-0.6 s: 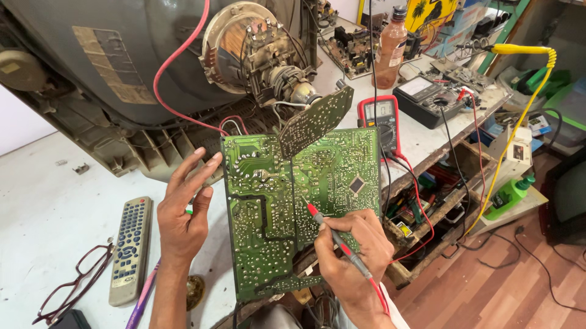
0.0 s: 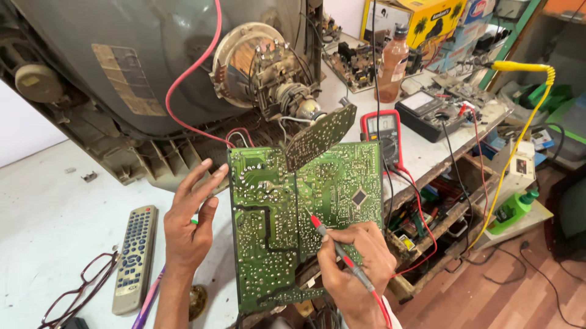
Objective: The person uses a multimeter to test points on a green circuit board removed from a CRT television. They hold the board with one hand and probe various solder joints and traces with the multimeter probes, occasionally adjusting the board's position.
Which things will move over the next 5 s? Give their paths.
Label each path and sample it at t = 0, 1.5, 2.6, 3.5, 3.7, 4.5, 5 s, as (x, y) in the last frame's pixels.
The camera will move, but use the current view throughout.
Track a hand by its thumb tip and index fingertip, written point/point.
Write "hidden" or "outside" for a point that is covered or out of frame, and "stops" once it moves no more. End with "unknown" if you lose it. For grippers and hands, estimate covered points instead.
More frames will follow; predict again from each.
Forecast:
red and grey multimeter probe: (342, 253) (345, 259) (344, 273) (337, 270) (334, 268) stops
right hand: (329, 237)/(332, 233) (330, 239)/(331, 227) (326, 250)/(327, 245) (316, 248)/(319, 244) (312, 248)/(316, 243) stops

